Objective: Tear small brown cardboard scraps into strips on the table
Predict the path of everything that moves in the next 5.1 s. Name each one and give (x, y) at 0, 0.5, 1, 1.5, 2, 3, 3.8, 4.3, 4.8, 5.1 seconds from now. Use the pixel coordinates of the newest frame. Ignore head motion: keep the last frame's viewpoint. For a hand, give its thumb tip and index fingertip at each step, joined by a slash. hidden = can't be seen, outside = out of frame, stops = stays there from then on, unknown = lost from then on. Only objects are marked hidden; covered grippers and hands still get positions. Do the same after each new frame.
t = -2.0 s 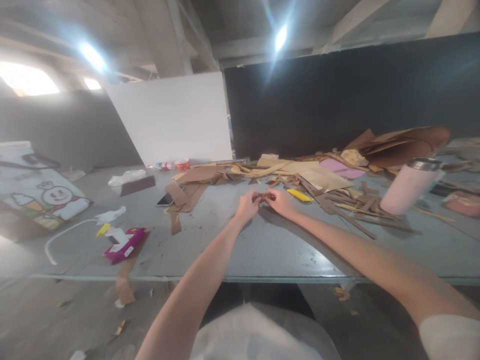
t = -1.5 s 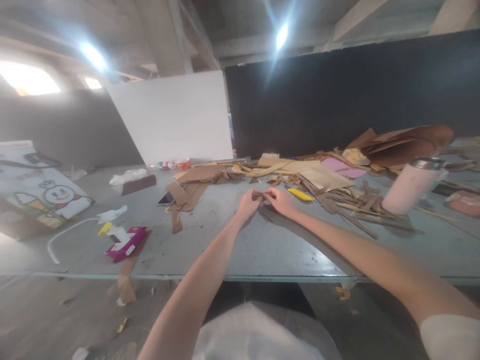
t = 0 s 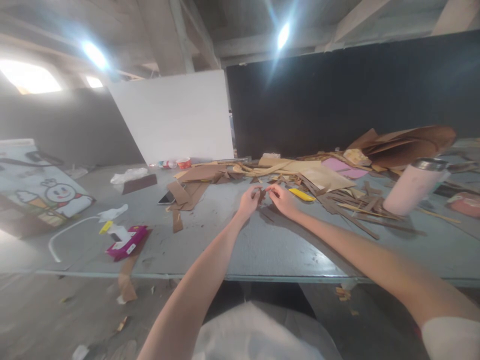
small brown cardboard scrap: (260, 194) (260, 192) (258, 190) (260, 191) (260, 191) (263, 188) (264, 188) stops
right hand: (269, 192)/(266, 193) (267, 192)/(265, 192) (266, 195)/(260, 194) (265, 194)/(263, 193) (266, 194)/(266, 195) (271, 189)/(271, 190) stops

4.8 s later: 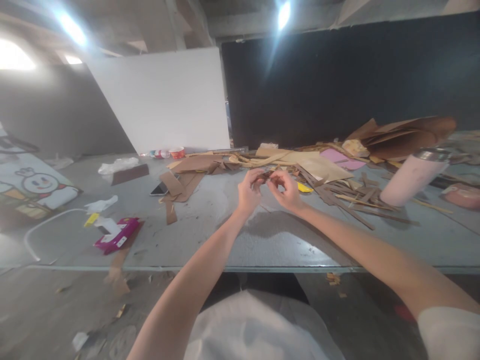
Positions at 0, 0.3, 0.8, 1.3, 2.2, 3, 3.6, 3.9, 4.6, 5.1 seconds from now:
right hand: (268, 183)/(270, 179) (271, 182)/(271, 179) (273, 181)/(272, 178) (273, 181)/(272, 178) (274, 180)/(273, 180) (276, 182)/(276, 182) (276, 177)/(275, 178) (273, 175)/(272, 177) stops

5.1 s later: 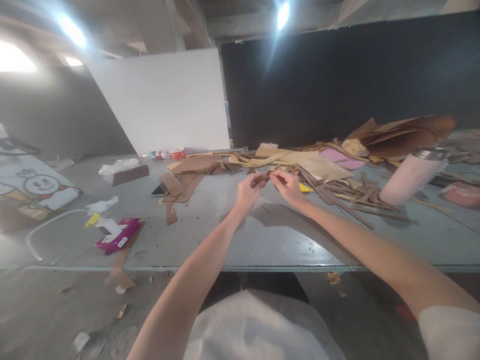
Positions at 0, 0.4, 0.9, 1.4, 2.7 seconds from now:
left hand: (264, 182)/(264, 177) (266, 182)/(265, 179) (264, 184)/(264, 180) (262, 183)/(260, 180) (235, 193)/(235, 182)
right hand: (271, 177)/(270, 181) (271, 174)/(272, 177) (267, 178)/(267, 183) (267, 179)/(269, 176) (260, 195)/(256, 193)

